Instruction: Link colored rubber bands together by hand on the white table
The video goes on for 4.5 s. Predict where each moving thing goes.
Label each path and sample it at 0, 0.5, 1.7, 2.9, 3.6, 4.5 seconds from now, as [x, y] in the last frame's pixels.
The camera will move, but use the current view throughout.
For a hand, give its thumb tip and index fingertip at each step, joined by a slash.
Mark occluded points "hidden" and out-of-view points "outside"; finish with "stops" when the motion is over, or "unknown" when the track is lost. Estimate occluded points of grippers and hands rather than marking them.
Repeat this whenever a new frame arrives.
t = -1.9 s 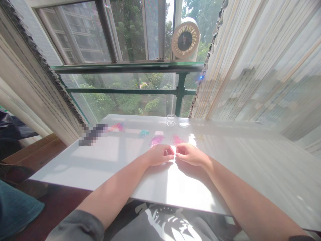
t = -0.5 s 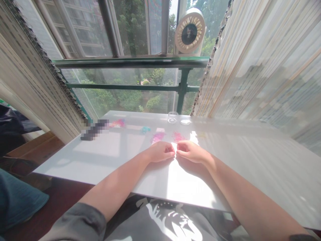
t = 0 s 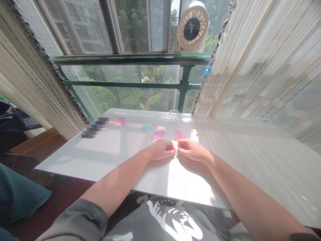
yellow rubber band: [177, 151] [177, 150] [177, 151] [177, 148] [174, 148] [203, 133]
left hand: [175, 153]/[174, 155] [175, 153]/[174, 154] [174, 153]/[174, 154] [168, 140]/[168, 142] [167, 143]/[168, 144] [166, 143]/[166, 144]
right hand: [180, 150]/[183, 152] [180, 150]/[182, 152] [180, 150]/[182, 153] [182, 148]/[179, 151] [176, 148]/[175, 150] [206, 133]/[203, 135]

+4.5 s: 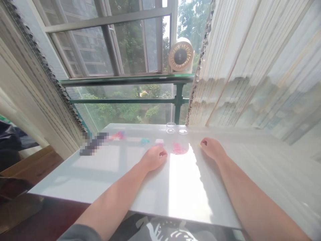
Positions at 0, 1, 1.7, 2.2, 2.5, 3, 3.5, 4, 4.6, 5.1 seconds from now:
yellow rubber band: hidden hidden hidden hidden hidden [117, 141] [122, 139] [151, 145] [174, 160] [174, 162]
left hand: [165, 156]/[166, 158] [157, 148]/[158, 149] [119, 143]/[121, 140] [117, 146]/[114, 142] [117, 144]/[117, 142] [117, 144]/[119, 146] [121, 138]/[123, 138] [149, 145]/[151, 145] [171, 163]/[173, 163] [170, 163]/[172, 163]
right hand: [204, 144]/[201, 146] [209, 142]/[204, 141] [187, 147]/[187, 151] [182, 156]/[190, 161] [182, 157]/[191, 162] [181, 158]/[190, 164] [181, 158]/[189, 166] [178, 162]/[181, 166] stops

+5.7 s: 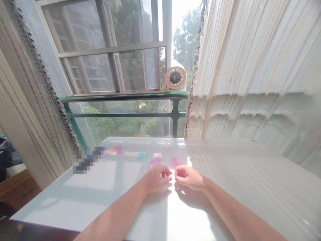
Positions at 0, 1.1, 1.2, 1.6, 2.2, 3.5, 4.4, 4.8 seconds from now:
left hand: [169, 178]/[171, 177] [170, 180]/[170, 183] stops

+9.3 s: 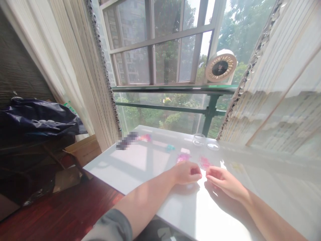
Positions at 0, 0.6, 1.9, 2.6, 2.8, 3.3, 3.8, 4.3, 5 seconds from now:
yellow rubber band: [204, 176] [204, 177] [206, 174] [206, 175] [206, 173] [206, 173] [205, 172] [204, 171] [238, 164]
left hand: [200, 177]/[200, 178] [201, 178]/[199, 178] [122, 135]/[126, 132] [193, 165]/[192, 163] [205, 173]/[201, 172] [204, 174]/[205, 174] [202, 174]/[205, 172] [200, 172]/[203, 169] [163, 142]/[164, 142]
right hand: [206, 176]/[210, 181] [206, 177]/[209, 183] [205, 177]/[211, 184] [205, 176]/[210, 183] [206, 175]/[209, 183] [206, 175]/[208, 181] [204, 174]/[210, 182] [205, 175]/[210, 181] [241, 167]/[239, 168]

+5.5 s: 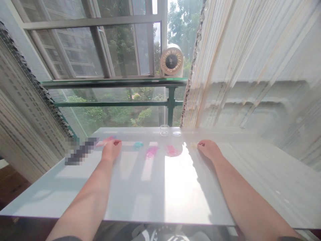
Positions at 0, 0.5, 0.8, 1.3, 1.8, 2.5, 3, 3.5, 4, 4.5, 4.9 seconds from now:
pink rubber band: hidden hidden hidden hidden [123, 147] [168, 154] [171, 158] stops
left hand: [121, 143]/[121, 143] [110, 147]/[113, 144] [108, 150]/[113, 147] [124, 146]/[123, 144] [122, 148]/[124, 150] [166, 153]/[168, 154] [169, 160]/[170, 160] [168, 160]/[169, 159] [168, 161]/[169, 164] stops
right hand: [200, 146]/[198, 147] [202, 144]/[199, 146] [202, 142]/[198, 142] [174, 159]/[171, 162] [173, 164]/[174, 170] [171, 160]/[168, 156] [172, 160]/[173, 163] [172, 159]/[174, 161] [173, 159]/[174, 162] stops

